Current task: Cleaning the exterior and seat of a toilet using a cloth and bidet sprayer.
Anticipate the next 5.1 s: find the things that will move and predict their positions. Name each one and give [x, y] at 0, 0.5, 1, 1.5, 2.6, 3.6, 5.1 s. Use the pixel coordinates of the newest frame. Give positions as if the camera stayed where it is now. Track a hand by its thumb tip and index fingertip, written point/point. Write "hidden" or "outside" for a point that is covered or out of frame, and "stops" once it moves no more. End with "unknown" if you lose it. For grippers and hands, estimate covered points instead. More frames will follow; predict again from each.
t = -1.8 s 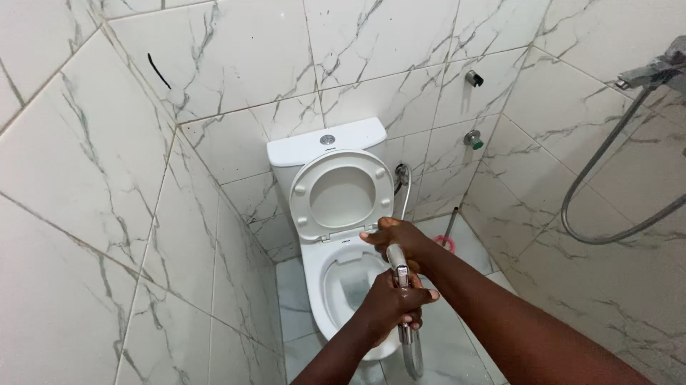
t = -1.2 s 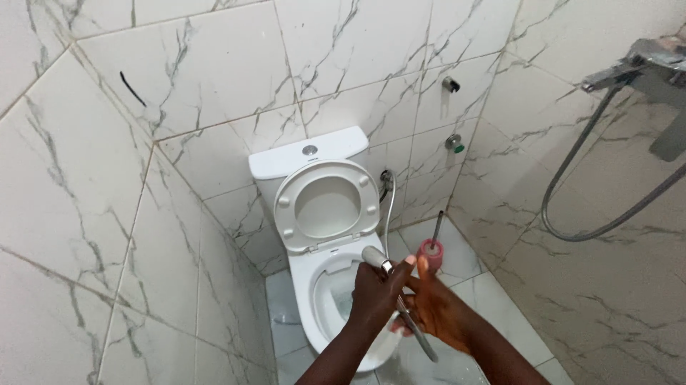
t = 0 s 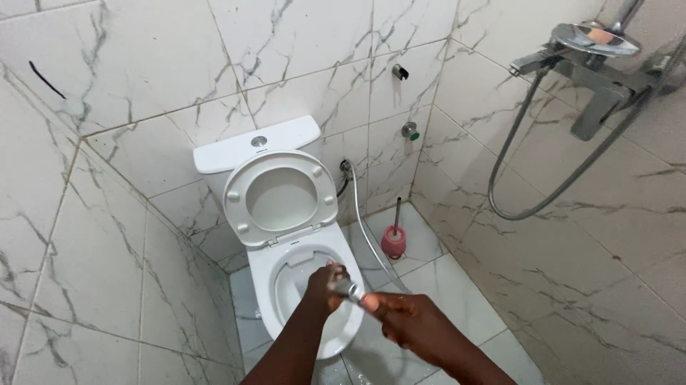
chrome bidet sprayer: [355, 293] [393, 299] [417, 279] [433, 212] [378, 151] [397, 69] [407, 36]
left hand: [329, 263]/[338, 266] [345, 310]/[345, 313] [311, 349]/[310, 354] [308, 304]/[312, 307] [341, 175]/[346, 179] [417, 98]/[415, 101] [408, 59]/[405, 58]
right hand: [370, 298]/[365, 311] [398, 300]/[392, 319] [429, 303]/[410, 289] [445, 229]/[412, 237] [379, 172]/[377, 180] [405, 84]/[419, 74] [437, 123]/[435, 125]

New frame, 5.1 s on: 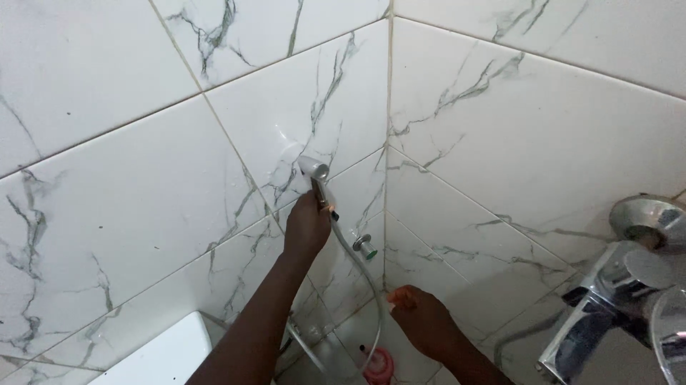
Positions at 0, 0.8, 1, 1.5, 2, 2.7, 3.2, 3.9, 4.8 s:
chrome bidet sprayer: [316, 180] [325, 198] [328, 191] [328, 191] [328, 191] hidden hidden hidden hidden
left hand: [329, 206]/[324, 199] [342, 219]/[332, 222] [350, 266]/[333, 252] outside unknown
right hand: [396, 307]/[394, 303] [408, 366]/[408, 363] outside outside unknown

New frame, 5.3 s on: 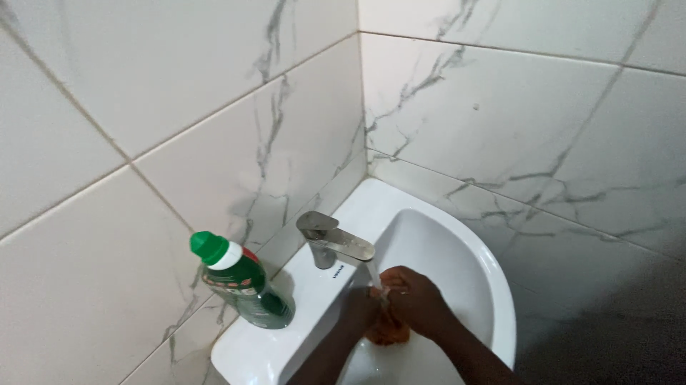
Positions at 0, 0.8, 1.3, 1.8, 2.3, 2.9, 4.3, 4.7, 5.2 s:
orange cloth: [387, 321] [386, 329] [380, 303] [383, 315] [383, 316] [386, 319] [375, 318] [372, 308] [378, 305]
left hand: [376, 295]/[371, 304] [369, 293]/[372, 294] [369, 270]/[379, 267] [379, 299]/[374, 288] [383, 299]/[369, 299] [379, 282]/[371, 284] [372, 290]/[361, 274] [370, 288]/[377, 287] [391, 329]/[376, 297]
right hand: [389, 292]/[382, 284] [349, 284]/[362, 284] [380, 287]/[377, 257] [377, 287]/[385, 285] [374, 286]/[381, 284] [380, 273]/[377, 275] [371, 282]/[371, 287] [375, 280]/[369, 270] [372, 300]/[377, 289]

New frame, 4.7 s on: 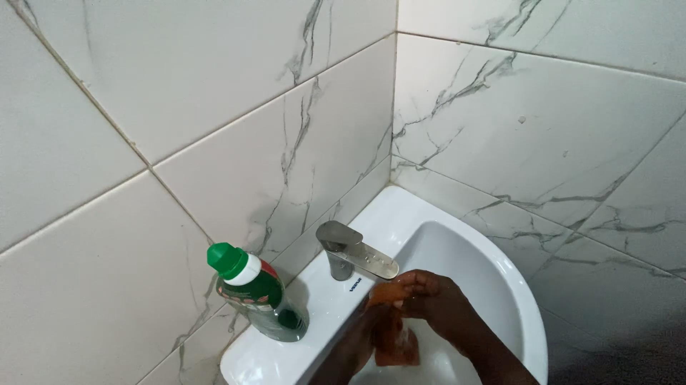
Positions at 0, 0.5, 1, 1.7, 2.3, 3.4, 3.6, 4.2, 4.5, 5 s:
orange cloth: [393, 327] [398, 323] [399, 298] [405, 329] [408, 328] [389, 327] [410, 317] [427, 306] [440, 314] [433, 308]
left hand: [393, 306]/[398, 303] [412, 350]/[397, 313] [413, 317]/[406, 288] [414, 304]/[412, 310] [401, 302]/[393, 287] [394, 282]/[397, 283] [383, 294]/[391, 301] [395, 319]/[387, 320] [415, 317]/[402, 284] [392, 324]/[389, 328]
right hand: [400, 299]/[393, 287] [394, 318]/[399, 305] [422, 270]/[421, 273] [422, 306]/[422, 312] [387, 285]/[385, 277] [415, 300]/[423, 303] [418, 281]/[431, 287] [428, 274]/[427, 255] [423, 287]/[424, 286] [425, 262]/[435, 270]

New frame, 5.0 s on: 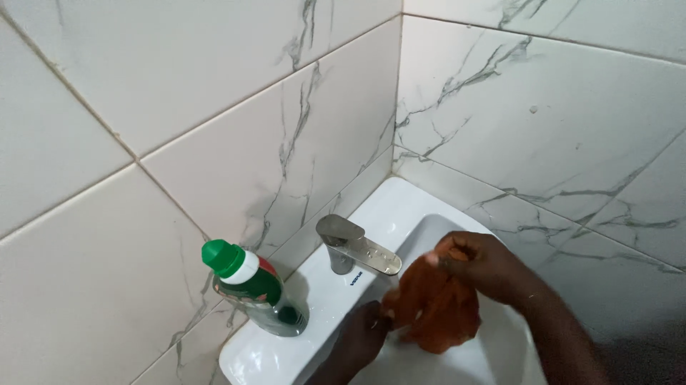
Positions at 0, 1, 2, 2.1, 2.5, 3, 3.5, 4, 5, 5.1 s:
orange cloth: [434, 304] [412, 350] [401, 340] [404, 351] [404, 322] [420, 294] [408, 296] [403, 308] [390, 327] [405, 315]
left hand: [391, 318]/[389, 322] [408, 310]/[412, 293] [400, 277]/[392, 273] [405, 285]/[407, 293] [405, 293]/[400, 272] [389, 284]/[398, 293] [409, 294]/[413, 306] [417, 306]/[425, 294] [416, 332]/[413, 339] [417, 343]/[412, 348]
right hand: [427, 257]/[437, 266] [402, 268]/[396, 276] [398, 291]/[396, 271] [400, 294]/[400, 287] [409, 278]/[404, 268] [468, 290]/[467, 281] [408, 325]/[432, 301] [403, 305]/[411, 291] [402, 297]/[409, 316] [406, 306]/[395, 295]

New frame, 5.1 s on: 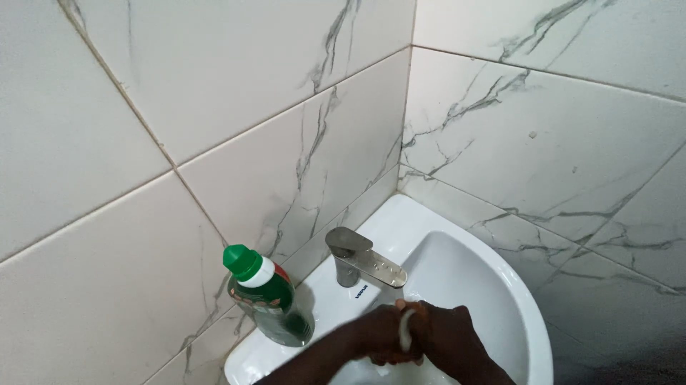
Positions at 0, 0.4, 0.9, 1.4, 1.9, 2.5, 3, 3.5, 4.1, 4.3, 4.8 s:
orange cloth: [407, 329] [405, 332] [403, 335] [409, 325] [410, 336] [396, 348] [398, 344] [399, 342] [394, 347] [391, 343] [396, 357]
left hand: [418, 358]/[414, 363] [418, 346]/[386, 312] [396, 299]/[409, 321] [400, 301]/[420, 320] [412, 287]/[429, 306] [392, 338]/[393, 337] [409, 308]/[403, 302] [408, 297]/[410, 298] [389, 289]/[402, 289] [389, 289]/[405, 299] [402, 300]/[404, 302]
right hand: [409, 320]/[397, 309] [401, 320]/[414, 335] [403, 308]/[406, 297] [402, 285]/[404, 257] [381, 254]/[370, 224] [389, 288]/[381, 293] [399, 287]/[399, 270] [364, 254]/[347, 216] [350, 268]/[332, 227] [359, 264]/[333, 245] [365, 265]/[357, 246]

